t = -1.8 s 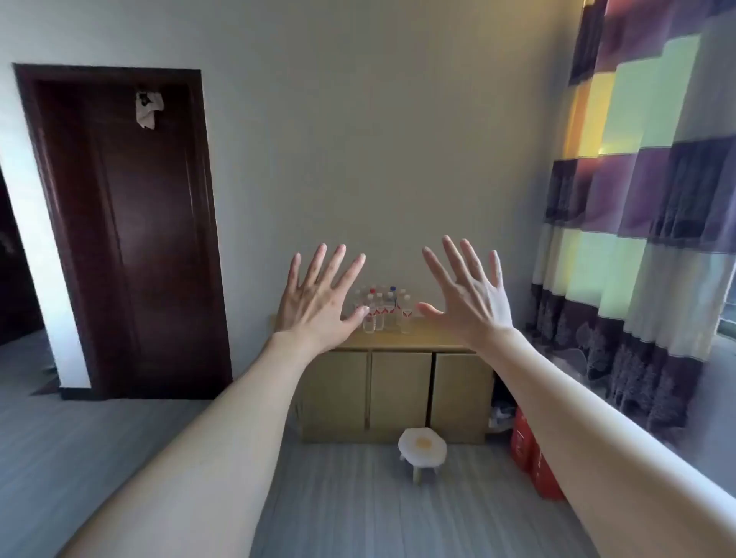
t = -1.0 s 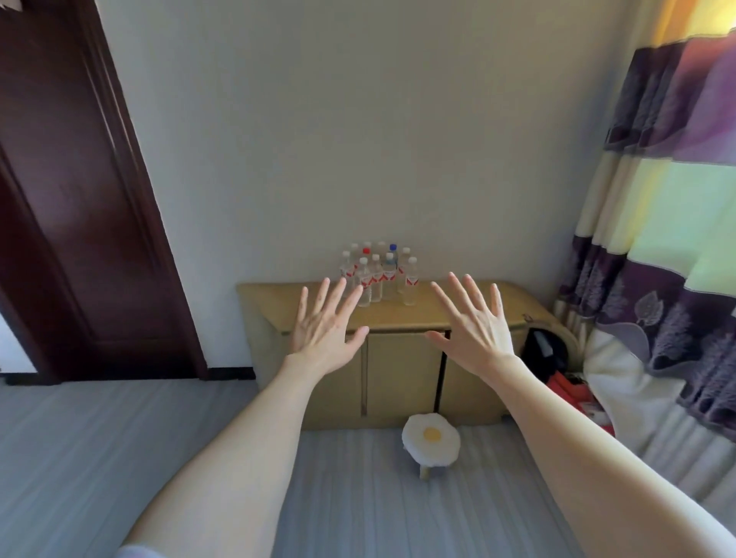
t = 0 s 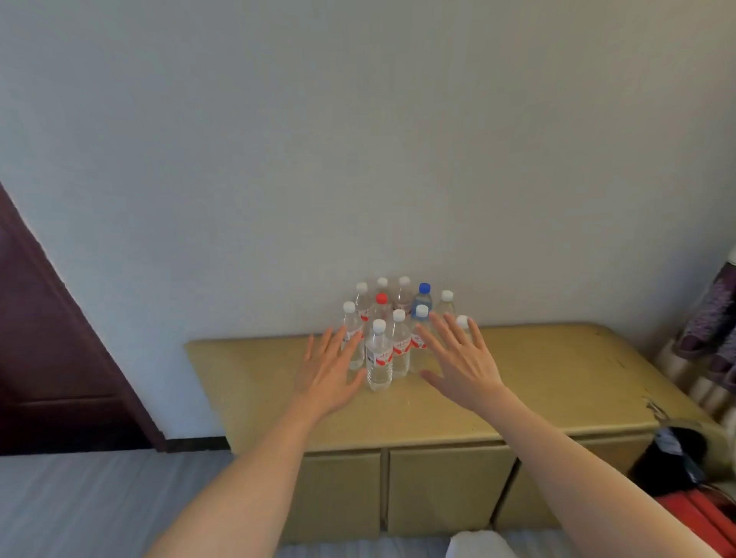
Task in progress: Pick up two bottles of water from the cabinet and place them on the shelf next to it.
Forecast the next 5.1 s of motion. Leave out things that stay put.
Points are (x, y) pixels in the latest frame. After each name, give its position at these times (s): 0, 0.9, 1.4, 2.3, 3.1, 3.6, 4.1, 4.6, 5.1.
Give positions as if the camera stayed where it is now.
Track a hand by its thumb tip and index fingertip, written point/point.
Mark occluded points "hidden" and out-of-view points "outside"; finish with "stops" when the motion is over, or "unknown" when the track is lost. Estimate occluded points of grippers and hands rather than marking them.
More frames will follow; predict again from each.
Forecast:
clear water bottle with white cap and red-white label: (379, 356) (382, 363) (375, 360) (475, 547) hidden hidden hidden hidden hidden
clear water bottle with white cap and red-white label: (400, 344) (400, 346) (399, 348) outside hidden hidden hidden hidden hidden
left hand: (364, 363)/(358, 324) (383, 333)/(387, 323) (374, 332)/(376, 325) (476, 530)/(497, 522) unknown
right hand: (417, 367)/(417, 317) (407, 326)/(398, 315) (399, 326)/(395, 315) outside unknown

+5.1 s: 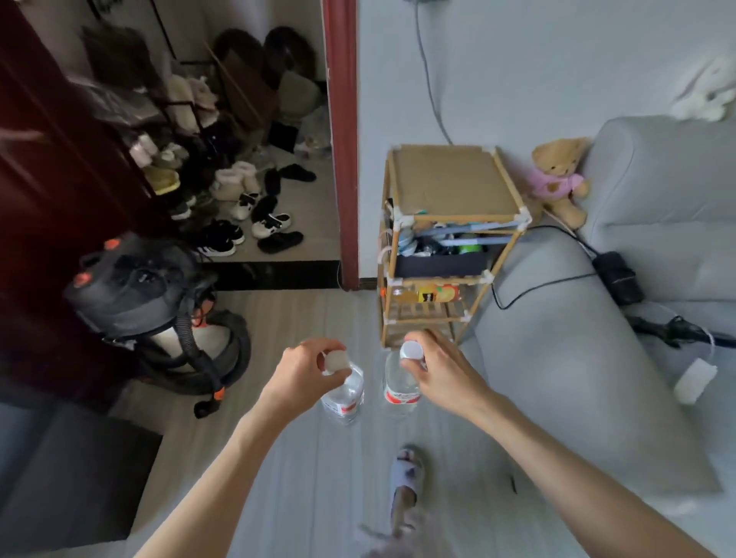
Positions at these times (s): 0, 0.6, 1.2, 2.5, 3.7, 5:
clear water bottle with white cap and red-white label: (343, 389) (425, 156) (433, 97) (440, 103) (429, 120) (435, 116)
clear water bottle with white cap and red-white label: (403, 380) (459, 156) (455, 104) (461, 103) (452, 130) (455, 121)
left hand: (346, 370)/(345, 349) (430, 134)/(425, 124) (438, 82)/(434, 77) (443, 86)/(435, 76) (433, 138)/(422, 125) (441, 151)/(420, 133)
right hand: (404, 357)/(406, 342) (464, 122)/(462, 115) (460, 82)/(459, 81) (458, 83)/(461, 77) (446, 144)/(455, 143) (454, 153)/(458, 149)

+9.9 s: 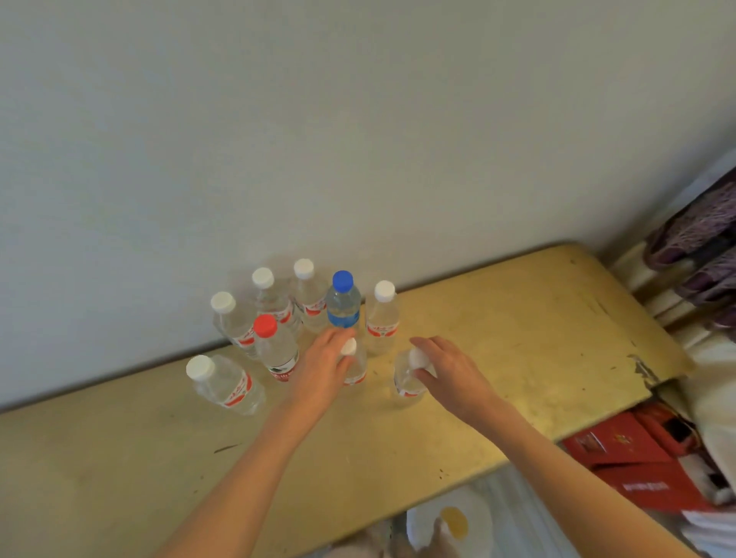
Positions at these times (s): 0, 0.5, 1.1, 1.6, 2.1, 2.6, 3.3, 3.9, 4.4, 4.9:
clear water bottle with white cap and red-white label: (353, 362) (360, 380) outside outside hidden hidden hidden hidden hidden hidden
clear water bottle with white cap and red-white label: (411, 375) (430, 399) outside hidden hidden hidden hidden hidden hidden hidden
left hand: (349, 356)/(354, 326) (366, 387)/(366, 361) outside unknown
right hand: (418, 367)/(411, 334) (433, 401)/(449, 381) outside unknown

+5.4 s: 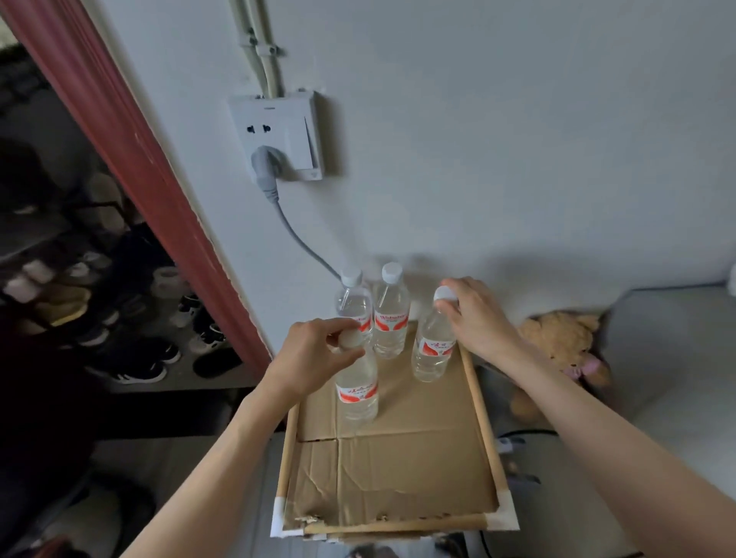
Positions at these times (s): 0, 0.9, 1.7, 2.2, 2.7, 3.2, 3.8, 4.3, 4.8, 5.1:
clear water bottle with white cap and red-white label: (357, 379) (367, 353) (364, 352) (363, 351) (353, 355) (349, 349) (351, 348) stops
clear water bottle with white cap and red-white label: (436, 338) (428, 314) (430, 315) (424, 313) stops
left hand: (361, 350)/(361, 323) (373, 323)/(367, 297) (371, 322)/(370, 296) (372, 325)/(362, 291) (378, 387)/(333, 352) (364, 378)/(348, 356) (369, 378)/(346, 352) (360, 424)/(334, 385) outside outside
right hand: (439, 300)/(441, 284) (423, 280)/(432, 264) (426, 290)/(432, 271) (426, 288)/(430, 265) (414, 344)/(433, 316) (415, 341)/(431, 323) (412, 344)/(432, 324) (408, 411)/(425, 374) (346, 551)/(327, 483) outside

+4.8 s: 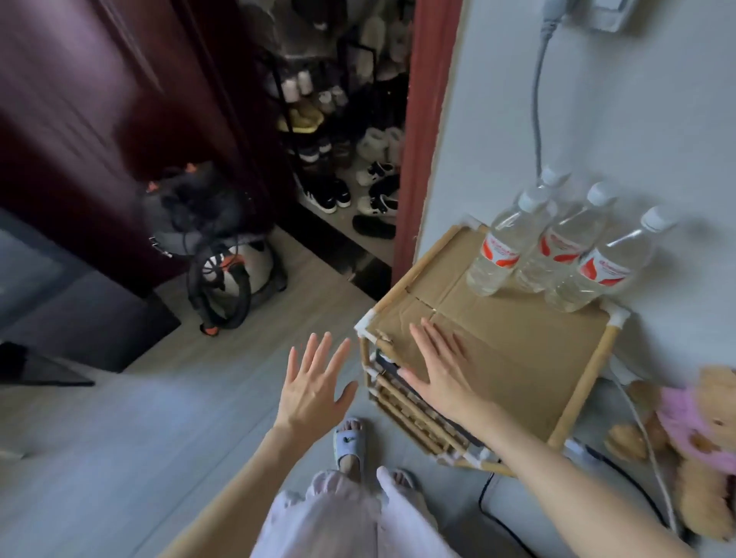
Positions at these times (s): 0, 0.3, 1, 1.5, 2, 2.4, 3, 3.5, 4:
left hand: (356, 381)/(344, 342) (228, 477)/(206, 437) outside unknown
right hand: (399, 366)/(412, 323) (284, 435)/(290, 379) outside outside unknown

